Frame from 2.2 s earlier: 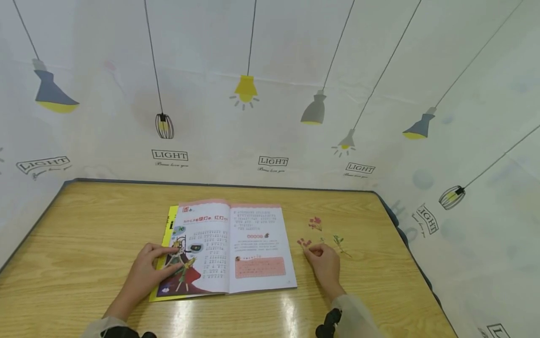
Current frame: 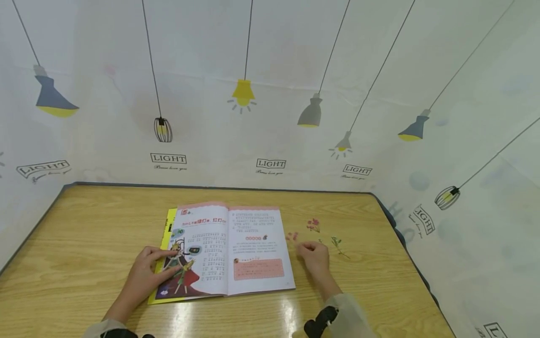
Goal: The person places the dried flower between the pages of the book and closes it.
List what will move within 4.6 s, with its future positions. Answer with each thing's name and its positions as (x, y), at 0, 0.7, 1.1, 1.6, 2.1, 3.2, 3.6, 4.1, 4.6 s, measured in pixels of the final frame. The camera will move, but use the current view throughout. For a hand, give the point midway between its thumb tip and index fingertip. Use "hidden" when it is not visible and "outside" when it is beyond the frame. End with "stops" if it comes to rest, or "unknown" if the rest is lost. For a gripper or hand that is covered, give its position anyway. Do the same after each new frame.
pink dried flower sprig: (293, 238) (270, 234) (264, 236) (262, 237) (263, 237) (259, 233) stops
right hand: (298, 243) (276, 237) (270, 239) (269, 242) (269, 239) (284, 243) stops

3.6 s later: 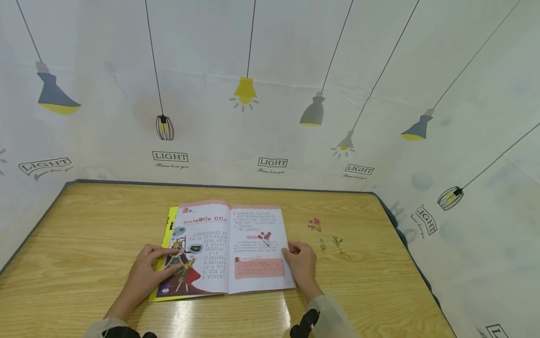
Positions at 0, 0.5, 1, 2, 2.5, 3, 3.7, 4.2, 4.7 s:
right hand: (285, 242) (286, 241) (286, 240) (286, 241) (288, 238) (288, 235) (285, 229) (280, 224) (272, 220)

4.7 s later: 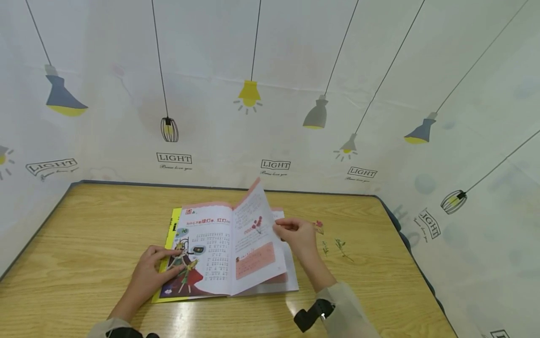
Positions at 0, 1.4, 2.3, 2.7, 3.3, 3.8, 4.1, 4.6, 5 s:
left hand: (189, 253) (189, 254) (189, 253) (188, 253) (183, 251) (165, 242) (164, 232) (178, 228) (183, 232)
right hand: (275, 222) (241, 213) (214, 215) (200, 219) (187, 227) (177, 235) (176, 239) (175, 247) (175, 249)

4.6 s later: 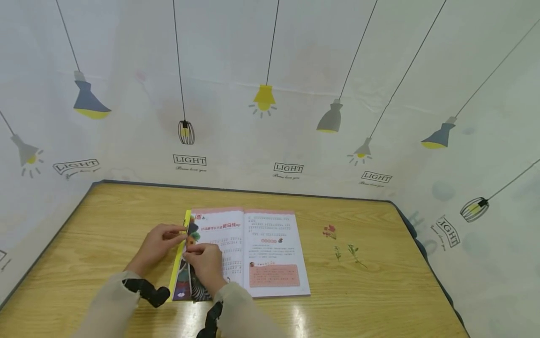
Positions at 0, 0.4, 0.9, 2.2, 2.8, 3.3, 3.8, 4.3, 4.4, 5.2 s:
right hand: (189, 247) (189, 249) (190, 247) (246, 230) (279, 229) (303, 235) (324, 240) (338, 247) (339, 248) (338, 251)

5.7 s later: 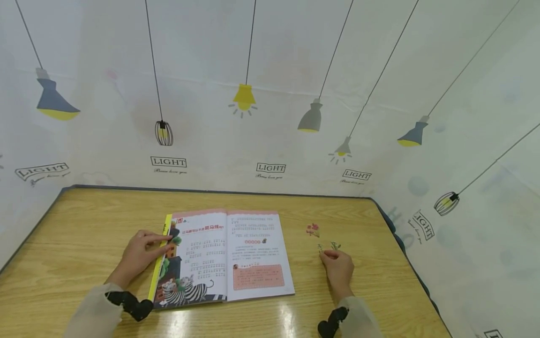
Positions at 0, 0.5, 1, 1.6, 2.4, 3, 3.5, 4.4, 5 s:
pale dried flower with green stem: (321, 248) (320, 247) (319, 247) (316, 246) (295, 242) (277, 240) (269, 239) (263, 242) (264, 242)
right hand: (320, 249) (320, 249) (321, 248) (318, 245) (299, 243) (282, 241) (274, 240) (268, 244) (268, 243)

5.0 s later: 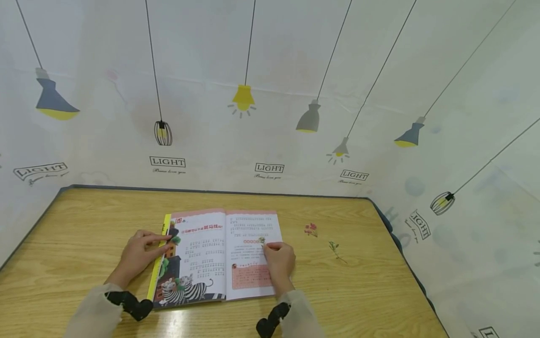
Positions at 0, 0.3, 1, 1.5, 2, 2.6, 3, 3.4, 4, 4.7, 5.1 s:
right hand: (267, 243) (268, 243) (270, 243) (284, 242) stops

